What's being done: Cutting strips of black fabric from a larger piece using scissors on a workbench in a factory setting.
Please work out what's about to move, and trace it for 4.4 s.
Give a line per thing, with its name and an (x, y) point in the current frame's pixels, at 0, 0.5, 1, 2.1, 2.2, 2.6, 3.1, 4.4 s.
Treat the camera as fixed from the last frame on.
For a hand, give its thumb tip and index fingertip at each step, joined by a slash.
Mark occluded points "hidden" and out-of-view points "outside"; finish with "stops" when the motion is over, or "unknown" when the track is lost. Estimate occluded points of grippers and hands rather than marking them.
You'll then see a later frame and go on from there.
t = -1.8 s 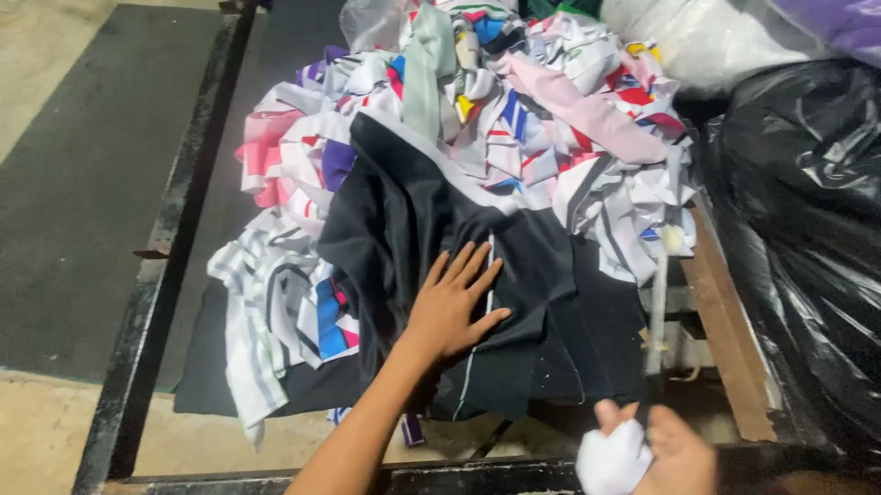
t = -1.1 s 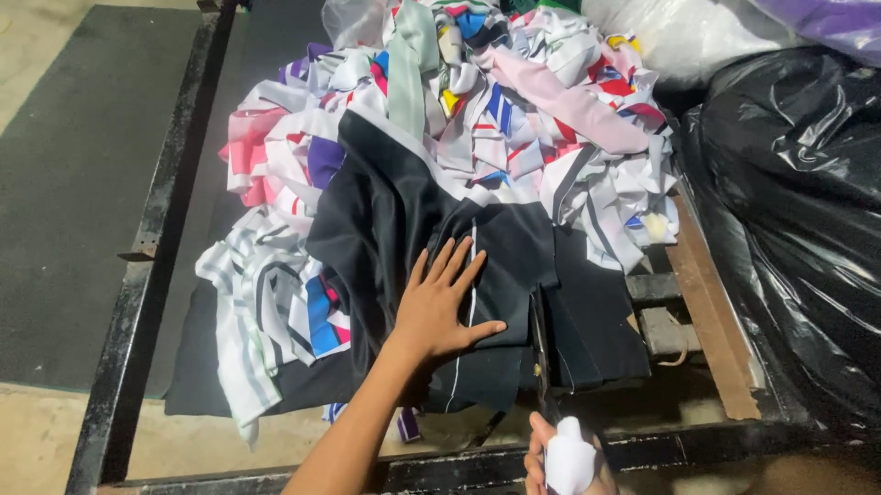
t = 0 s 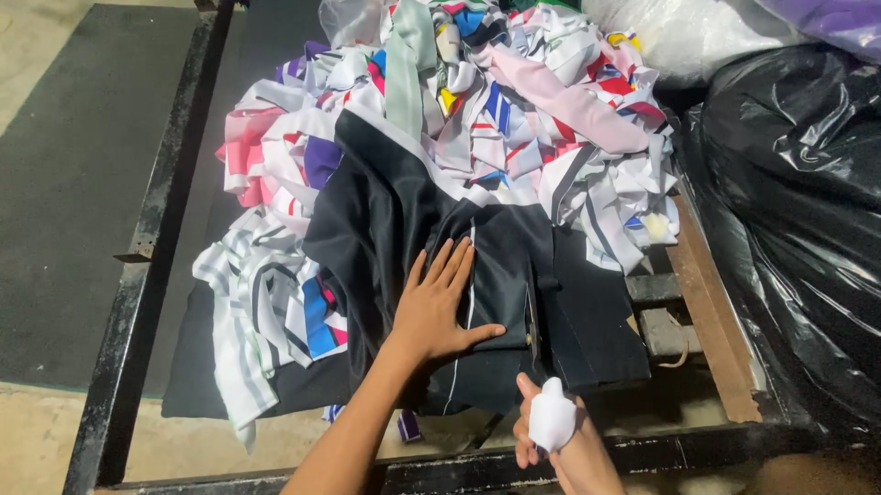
large scissors with white-wrapped handle: (535, 349) (533, 338) (533, 333) (538, 327) (549, 339) (639, 313) (620, 330) (533, 394)
large black fabric piece with white trim: (418, 254) (418, 254) (418, 254) (418, 254) (418, 254) (419, 261) (411, 268) (407, 273)
left hand: (503, 329)/(472, 246) (503, 332)/(472, 247) (504, 334)/(473, 247) (504, 341)/(478, 253) (505, 339)/(478, 252) (508, 344)/(499, 273) (497, 303)/(497, 283) (499, 309)/(478, 246)
right hand: (554, 392)/(532, 431) (519, 366)/(533, 413) (512, 363)/(531, 398) (517, 352)/(530, 391) (524, 363)/(542, 394) (577, 361)/(605, 397) (573, 387)/(609, 418) (538, 435)/(554, 463)

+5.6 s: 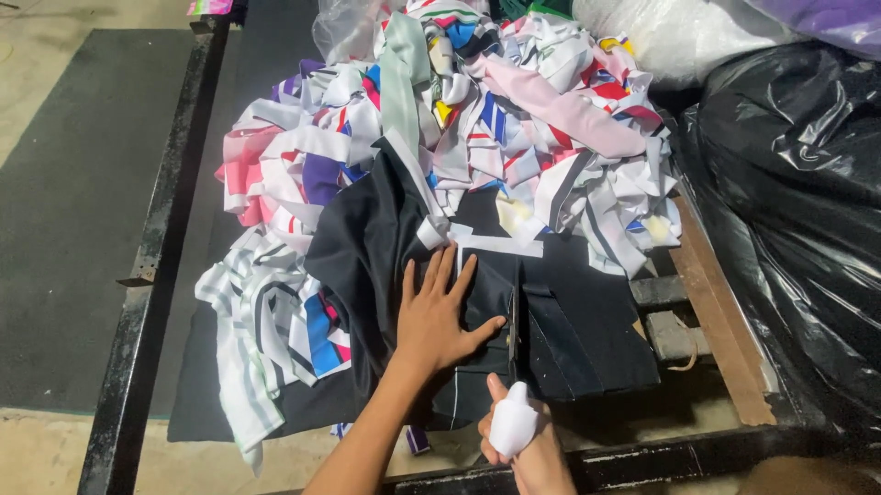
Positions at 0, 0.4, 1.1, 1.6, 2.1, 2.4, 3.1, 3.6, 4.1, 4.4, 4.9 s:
large scissors with white-wrapped handle: (513, 346) (516, 343) (519, 334) (521, 328) (520, 319) (520, 310) (520, 302) (591, 328) (589, 125) (590, 174) (590, 239)
narrow black fabric strip: hidden hidden hidden hidden hidden hidden (550, 309) (550, 309) (552, 323) (449, 58) (457, 69)
left hand: (502, 318)/(474, 254) (502, 317)/(474, 253) (505, 323)/(476, 256) (504, 325)/(475, 259) (505, 327)/(476, 260) (503, 326)/(476, 260) (500, 324)/(472, 259) (462, 296)/(457, 255) (447, 282)/(449, 272) (448, 274)/(444, 269) (509, 308)/(504, 269)
right hand: (489, 379)/(498, 428) (492, 377)/(503, 424) (502, 370)/(516, 416) (503, 363)/(509, 414) (499, 353)/(507, 405) (502, 346)/(486, 366) (498, 333)/(517, 376) (565, 381)/(591, 419) (598, 175)/(597, 147) (577, 165)/(576, 154) (582, 290)/(578, 291)

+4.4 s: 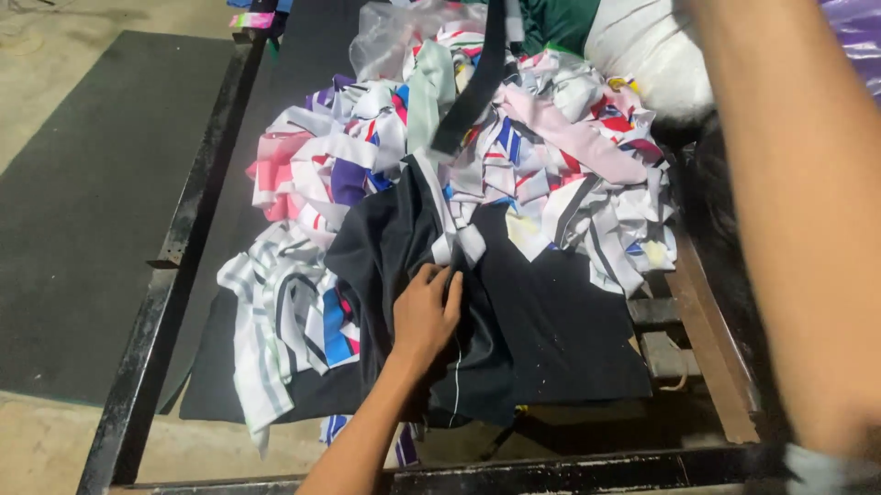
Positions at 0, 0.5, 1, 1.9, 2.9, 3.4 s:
large scissors with white-wrapped handle: (597, 194) (594, 255) (603, 269) (579, 286) (566, 303) (568, 295)
large black fabric piece with white trim: (416, 292) (430, 291) (466, 278) (452, 278) stops
left hand: (461, 276)/(457, 272) (516, 313)/(512, 277) (554, 121)/(533, 118) (452, 219)/(434, 183) (456, 91)/(447, 108) (475, 186)/(489, 171)
right hand: (587, 182)/(587, 174) (584, 301)/(580, 302) (583, 329)/(581, 328) (569, 340)/(570, 345) (562, 364)/(592, 374) (565, 357)/(588, 367)

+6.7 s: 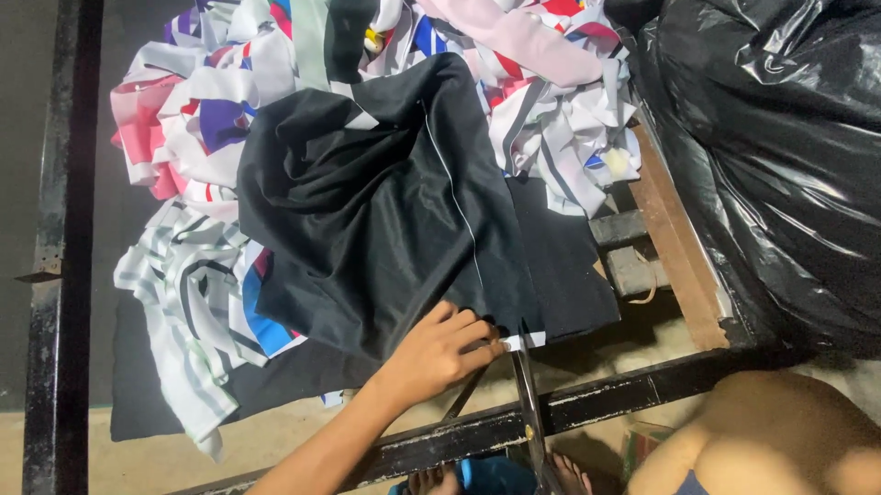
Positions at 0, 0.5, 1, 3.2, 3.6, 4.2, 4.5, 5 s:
large scissors with white-wrapped handle: hidden (527, 432) (528, 425) hidden (526, 391) (527, 385) stops
left hand: (500, 351)/(491, 352) (495, 345)/(492, 349) (493, 340)/(498, 344) (495, 344)/(487, 343) (487, 339)/(495, 344) (487, 344)/(495, 350) (488, 346)/(495, 351) (488, 332)/(466, 257)

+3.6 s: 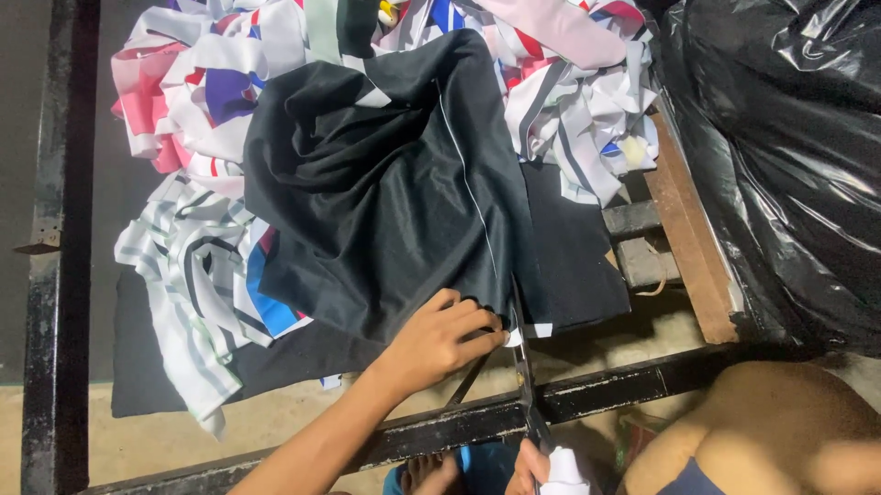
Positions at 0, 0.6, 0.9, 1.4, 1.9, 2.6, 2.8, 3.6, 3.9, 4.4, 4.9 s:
large scissors with white-wrapped handle: (526, 382) (527, 376) (529, 370) (532, 371) (535, 368) (537, 356) (534, 351) (526, 331) (521, 327) (518, 318) (513, 308)
left hand: (492, 331)/(500, 336) (492, 335)/(500, 342) (493, 338)/(500, 343) (493, 323)/(474, 247) (496, 333)/(473, 247) stops
right hand: (564, 448)/(551, 477) (571, 455)/(530, 462) (588, 463)/(548, 460) (590, 451)/(563, 469) (569, 437)/(557, 454) (542, 406)/(556, 459) (539, 397)/(547, 449) (527, 376)/(545, 435) (520, 373)/(541, 432) (515, 362)/(527, 414) (511, 356)/(524, 410)

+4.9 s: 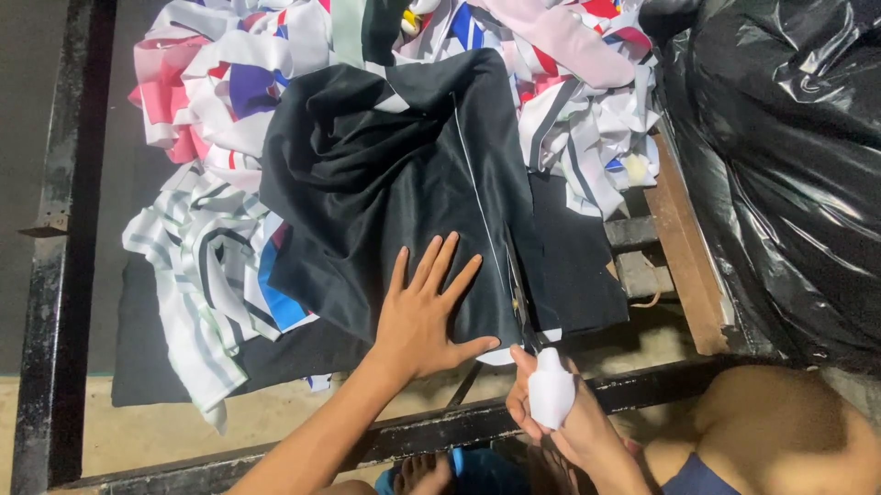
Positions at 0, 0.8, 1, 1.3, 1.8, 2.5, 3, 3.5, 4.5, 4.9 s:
large scissors with white-wrapped handle: (520, 309) (520, 295) (519, 284) (516, 280) (513, 274) (510, 259) (541, 290) (581, 267) (535, 346) (507, 327)
left hand: (499, 342)/(480, 254) (499, 342)/(479, 256) (498, 343)/(479, 255) (498, 344)/(480, 257) (495, 345)/(479, 258) (496, 348)/(481, 260) (466, 320)/(456, 248) (445, 273)/(442, 231) (477, 250)/(458, 180) (468, 239)/(450, 183)
right hand: (517, 355)/(528, 408) (512, 335)/(530, 396) (515, 324)/(520, 377) (516, 319)/(523, 373) (504, 308)/(520, 362) (498, 294)/(506, 350) (536, 344)/(560, 400) (537, 323)/(571, 356) (603, 422)/(572, 447) (506, 371)/(505, 414)

